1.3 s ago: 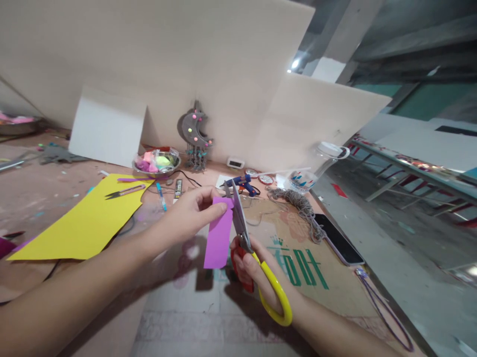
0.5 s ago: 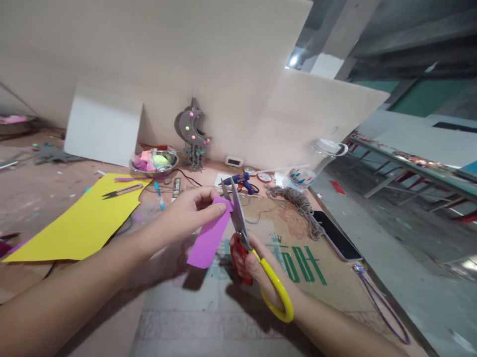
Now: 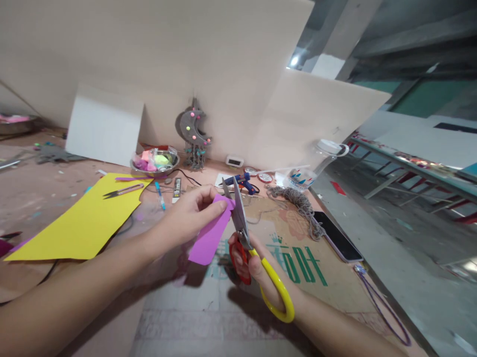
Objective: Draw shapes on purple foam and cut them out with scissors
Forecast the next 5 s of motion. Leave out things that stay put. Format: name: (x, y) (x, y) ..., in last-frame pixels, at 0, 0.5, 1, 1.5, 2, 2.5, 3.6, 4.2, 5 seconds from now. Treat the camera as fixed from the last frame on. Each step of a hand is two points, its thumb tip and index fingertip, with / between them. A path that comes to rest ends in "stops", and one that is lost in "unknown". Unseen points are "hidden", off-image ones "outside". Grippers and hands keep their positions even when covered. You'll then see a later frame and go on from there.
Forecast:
purple foam strip: (211, 233) (215, 234) (217, 233) (213, 227) (207, 221) (202, 215) (209, 216) (202, 208) (204, 212)
left hand: (230, 202)/(217, 210) (228, 202)/(216, 213) (230, 204)/(217, 213) (229, 205)/(223, 213) (224, 202)/(215, 210) (220, 199)/(215, 207) (232, 215)/(235, 210) (228, 204)/(228, 208) (226, 205)/(230, 209)
right hand: (253, 258)/(230, 247) (253, 257)/(232, 248) (252, 253)/(232, 246) (250, 253)/(231, 244) (248, 255)/(232, 248) (248, 255)/(231, 248) (254, 247)/(234, 243) (255, 258)/(230, 246) (253, 257)/(232, 246)

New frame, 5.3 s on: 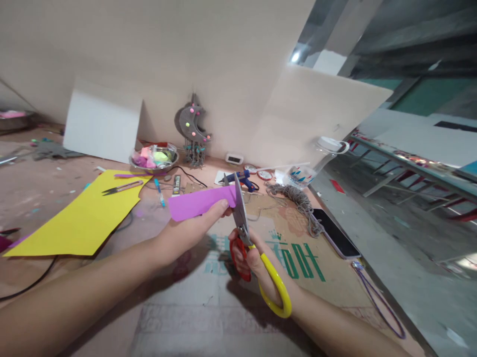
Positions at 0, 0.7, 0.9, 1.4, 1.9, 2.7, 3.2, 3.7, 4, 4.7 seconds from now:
purple foam strip: (201, 202) (202, 190) (202, 182) (210, 178) (210, 178) (206, 177) (208, 186) (210, 201) (209, 207) (227, 222)
left hand: (228, 199)/(226, 208) (225, 195)/(224, 209) (225, 193)/(224, 204) (225, 191)/(220, 206) (224, 191)/(217, 206) (221, 182)/(215, 193) (208, 174)/(209, 153) (220, 195)/(214, 209) (221, 193)/(215, 205) (228, 208)/(213, 224)
right hand: (251, 251)/(230, 242) (251, 252)/(230, 243) (249, 254)/(229, 246) (245, 257)/(229, 247) (245, 256)/(229, 247) (244, 258)/(229, 247) (249, 255)/(229, 246) (250, 249)/(231, 242) stops

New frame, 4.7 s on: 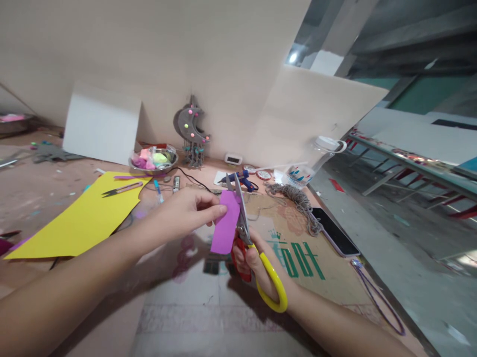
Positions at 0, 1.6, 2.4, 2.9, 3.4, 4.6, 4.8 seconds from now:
purple foam strip: (226, 222) (203, 210) (200, 206) (204, 210) (203, 201) (203, 193) (203, 193)
left hand: (227, 208)/(213, 224) (218, 191)/(209, 205) (225, 199)/(230, 215) (230, 206)/(229, 212) (229, 204)/(226, 211) (224, 202)/(227, 213) (224, 202)/(227, 213)

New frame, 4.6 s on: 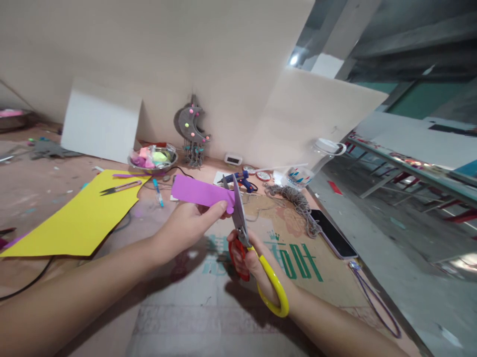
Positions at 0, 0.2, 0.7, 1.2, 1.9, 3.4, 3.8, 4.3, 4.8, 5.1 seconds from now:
purple foam strip: (203, 192) (203, 193) (202, 192) (201, 192) (202, 192) (211, 177) (212, 177) (213, 177) (205, 180) (210, 197)
left hand: (224, 202)/(227, 213) (224, 202)/(227, 213) (225, 200)/(227, 212) (225, 200)/(228, 213) (226, 201)/(227, 212) (225, 193)/(221, 205) (222, 194)/(220, 207) (222, 194)/(218, 207) (220, 189)/(214, 203) (225, 199)/(223, 214)
right hand: (249, 253)/(229, 244) (249, 253)/(229, 244) (252, 258)/(229, 243) (250, 256)/(229, 243) (249, 254)/(228, 245) (244, 257)/(228, 248) (243, 260)/(227, 248) (243, 261)/(227, 248) (246, 259)/(226, 247) (251, 254)/(229, 243)

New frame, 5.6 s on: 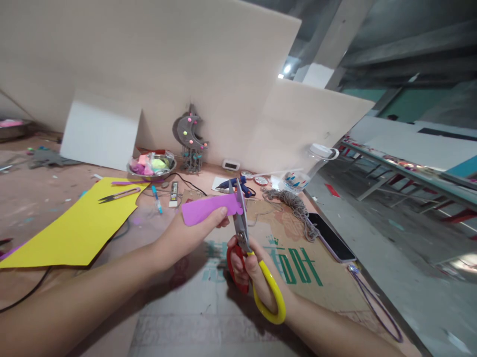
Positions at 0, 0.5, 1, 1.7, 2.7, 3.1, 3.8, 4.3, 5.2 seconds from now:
purple foam strip: (211, 207) (211, 208) (208, 205) (203, 193) (205, 183) (214, 189) (214, 191) (213, 191) (220, 187)
left hand: (228, 209)/(224, 222) (227, 208)/(223, 221) (225, 206)/(221, 219) (218, 197)/(218, 205) (222, 201)/(215, 215) (226, 211)/(226, 220) (228, 212)/(226, 222) (227, 211)/(225, 222) (224, 206)/(226, 216)

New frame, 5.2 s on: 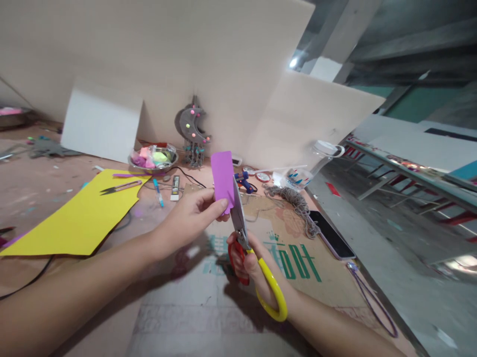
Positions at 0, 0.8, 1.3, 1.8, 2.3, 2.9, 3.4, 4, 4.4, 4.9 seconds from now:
purple foam strip: (224, 181) (226, 181) (226, 181) (226, 181) (237, 179) (245, 181) (249, 185) (246, 182) (248, 184) (250, 188)
left hand: (227, 200)/(229, 211) (227, 198)/(227, 210) (228, 198)/(228, 211) (227, 198)/(227, 211) (225, 193)/(221, 208) (227, 195)/(219, 206) (229, 200)/(221, 212) stops

